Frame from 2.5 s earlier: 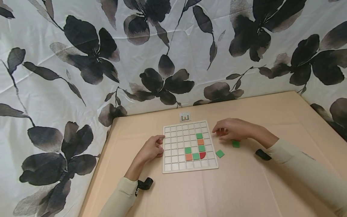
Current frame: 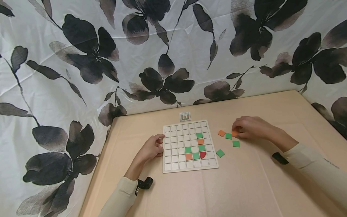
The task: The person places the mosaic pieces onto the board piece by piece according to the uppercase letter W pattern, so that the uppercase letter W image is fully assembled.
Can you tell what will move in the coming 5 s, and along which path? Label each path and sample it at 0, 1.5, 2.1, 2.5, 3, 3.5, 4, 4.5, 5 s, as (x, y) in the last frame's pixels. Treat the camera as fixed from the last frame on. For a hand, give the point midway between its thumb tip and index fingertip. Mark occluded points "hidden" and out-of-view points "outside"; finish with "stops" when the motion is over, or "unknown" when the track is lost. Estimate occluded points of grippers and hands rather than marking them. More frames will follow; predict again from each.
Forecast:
orange square tile: (235, 134) (229, 131) (220, 130) (214, 131) (207, 133) (201, 134) (196, 137) (193, 139) (188, 140)
right hand: (236, 135) (230, 132) (220, 132) (214, 132) (207, 134) (201, 135) (196, 139) (192, 141) (187, 142)

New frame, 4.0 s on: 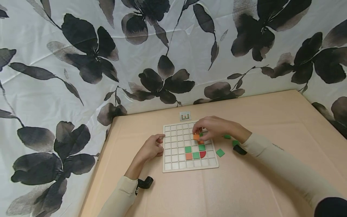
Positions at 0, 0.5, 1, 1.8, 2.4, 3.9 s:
orange square tile: (196, 137) (193, 139) (188, 140) stops
right hand: (196, 139) (192, 141) (188, 142) (185, 144) (186, 145) (208, 138)

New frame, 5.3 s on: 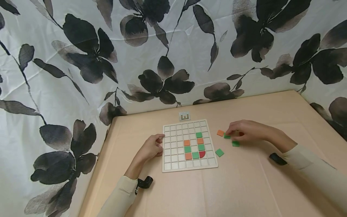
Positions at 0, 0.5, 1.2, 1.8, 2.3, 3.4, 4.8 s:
green square tile: (236, 143) (236, 143) (231, 144) (231, 144) (232, 143) (225, 138) (207, 138)
right hand: (229, 140) (234, 141) (235, 144) (232, 146) (233, 145) (226, 139) (206, 140)

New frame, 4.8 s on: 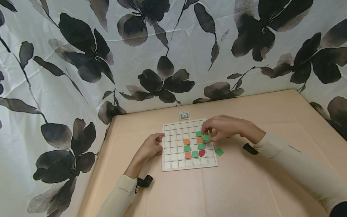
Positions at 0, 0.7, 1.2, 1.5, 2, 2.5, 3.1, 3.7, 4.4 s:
green square tile: (207, 138) (194, 143) (187, 148) (185, 150) (182, 153) (181, 155) stops
right hand: (206, 139) (195, 144) (188, 149) (185, 152) (181, 155) (180, 157) (181, 158) (194, 151) (212, 141)

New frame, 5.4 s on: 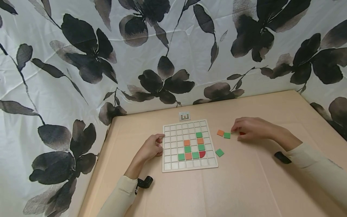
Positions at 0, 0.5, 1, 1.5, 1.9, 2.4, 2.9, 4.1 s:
right hand: (236, 137) (244, 136) (244, 138) (240, 139) stops

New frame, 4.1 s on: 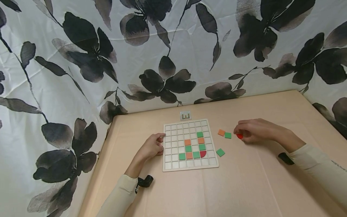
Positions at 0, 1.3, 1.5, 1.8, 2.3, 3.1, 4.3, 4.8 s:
red quarter-circle tile: (240, 136) (237, 133) (234, 133) (229, 133) (220, 134) (207, 136) (189, 145) (183, 149)
right hand: (240, 138) (238, 135) (235, 135) (229, 136) (220, 136) (206, 139) (188, 148) (181, 152)

